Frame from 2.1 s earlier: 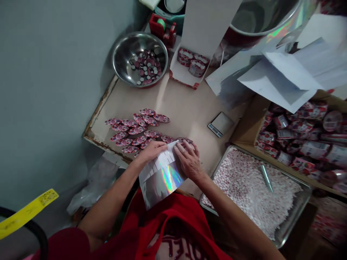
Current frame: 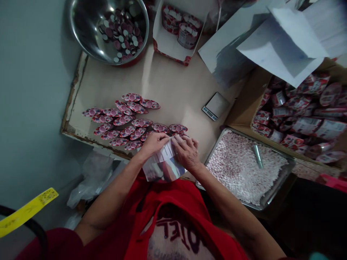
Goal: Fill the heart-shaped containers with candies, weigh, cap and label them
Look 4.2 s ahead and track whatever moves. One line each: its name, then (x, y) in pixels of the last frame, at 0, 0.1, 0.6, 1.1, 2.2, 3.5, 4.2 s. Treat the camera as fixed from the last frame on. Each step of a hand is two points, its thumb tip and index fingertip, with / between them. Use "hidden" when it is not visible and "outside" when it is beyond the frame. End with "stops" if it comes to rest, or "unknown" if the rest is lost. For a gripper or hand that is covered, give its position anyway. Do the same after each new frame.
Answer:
holographic sticker sheet: (164, 163) (166, 162) (165, 162) (169, 162) (163, 153) (165, 158) (159, 156)
right hand: (175, 148)/(171, 139) (177, 148)/(172, 140) (177, 147)/(173, 136) (180, 151)/(176, 142) (178, 141)/(176, 142) (176, 141)/(180, 146) (172, 141)/(169, 135)

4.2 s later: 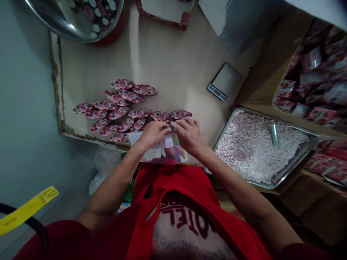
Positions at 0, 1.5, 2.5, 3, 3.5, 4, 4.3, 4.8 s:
holographic sticker sheet: (163, 148) (164, 143) (162, 132) (159, 135) (159, 139) (148, 137) (156, 88) (173, 148)
left hand: (172, 130)/(168, 135) (168, 126)/(169, 130) (141, 143)/(137, 139) (141, 141)/(132, 140) (136, 145)/(134, 136) (113, 129)/(107, 123) (149, 141)/(158, 125) (151, 147)/(148, 144)
right hand: (175, 130)/(170, 124) (180, 134)/(179, 128) (188, 132)/(189, 128) (189, 133)/(190, 133) (189, 139)/(188, 127) (198, 142)/(196, 142) (167, 159)/(165, 162) (157, 133)/(152, 135)

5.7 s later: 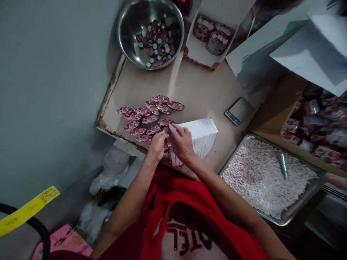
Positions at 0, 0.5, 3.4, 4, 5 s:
small holographic sticker: hidden hidden hidden (153, 97) (161, 97)
left hand: (171, 136)/(168, 136) (171, 138)/(170, 136) (164, 108)/(169, 116) (153, 97)/(152, 99) (154, 97)/(147, 93)
right hand: (173, 137)/(168, 126) (173, 143)/(168, 133) (175, 97)/(185, 104) (163, 96)/(170, 95) (170, 97)/(174, 97)

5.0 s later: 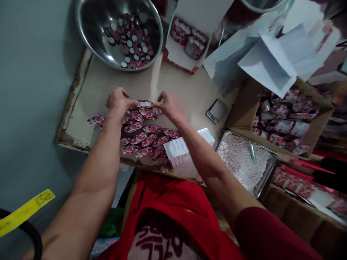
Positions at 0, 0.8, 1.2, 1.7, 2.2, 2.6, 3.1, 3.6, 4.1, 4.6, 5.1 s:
holographic sticker sheet: (187, 147) (198, 154) (212, 145) (235, 151) (231, 150) (223, 154) (198, 157) (199, 139) (194, 145) (191, 143) (188, 138)
left hand: (135, 103)/(126, 99) (180, 156)/(169, 154) (188, 153)/(178, 142) (218, 141)/(210, 129) (215, 140)/(203, 130) (217, 136)/(211, 106) (197, 144)/(197, 140) (207, 138)/(200, 144) (205, 146)/(202, 142) (199, 146)/(198, 148) (198, 145)/(197, 147)
right hand: (154, 103)/(159, 103) (218, 142)/(216, 147) (235, 162)/(231, 154) (276, 127)/(268, 97) (238, 132)/(225, 124) (220, 136)/(211, 132) (216, 150)/(210, 136) (217, 143)/(213, 134) (214, 152)/(209, 145) stops

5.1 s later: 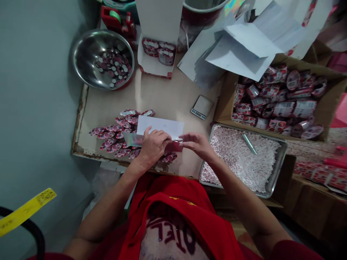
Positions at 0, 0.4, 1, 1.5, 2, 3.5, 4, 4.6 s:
holographic sticker sheet: (159, 135) (162, 135) (167, 127) (167, 130) (165, 131) (167, 136) (173, 139) (170, 138)
left hand: (170, 140)/(170, 143) (172, 137)/(170, 139) (176, 139)/(175, 141) (168, 136)/(166, 139) (168, 135)/(165, 132) (160, 141)/(158, 136) (166, 146)/(164, 141) (161, 146)/(162, 148)
right hand: (178, 146)/(179, 139) (181, 140)/(181, 136) (182, 143)/(180, 142) (179, 138)/(175, 136) (175, 135)/(175, 137) (171, 139)/(170, 141) (175, 142)/(174, 144) (167, 146)/(166, 146)

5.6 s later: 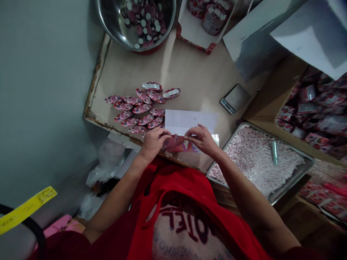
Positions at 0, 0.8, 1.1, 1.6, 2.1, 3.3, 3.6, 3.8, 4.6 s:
holographic sticker sheet: (189, 130) (188, 131) (190, 139) (187, 134) (257, 173) (199, 131) (196, 133) stops
small holographic sticker: hidden hidden hidden hidden hidden hidden (168, 128) (157, 110) (154, 97)
left hand: (169, 136)/(170, 136) (166, 134)/(166, 136) (165, 135)/(165, 137) (167, 138)/(166, 141) (201, 135)/(194, 139) (166, 114)/(168, 117) (166, 117)/(168, 118) (147, 104)/(157, 110) (149, 94)/(148, 94)
right hand: (184, 137)/(185, 139) (178, 137)/(175, 131) (177, 139)/(176, 136) (178, 143)/(177, 146) (212, 143)/(225, 144) (176, 126)/(171, 123) (171, 128)/(174, 132) (155, 106)/(162, 111) (159, 96)/(161, 101)

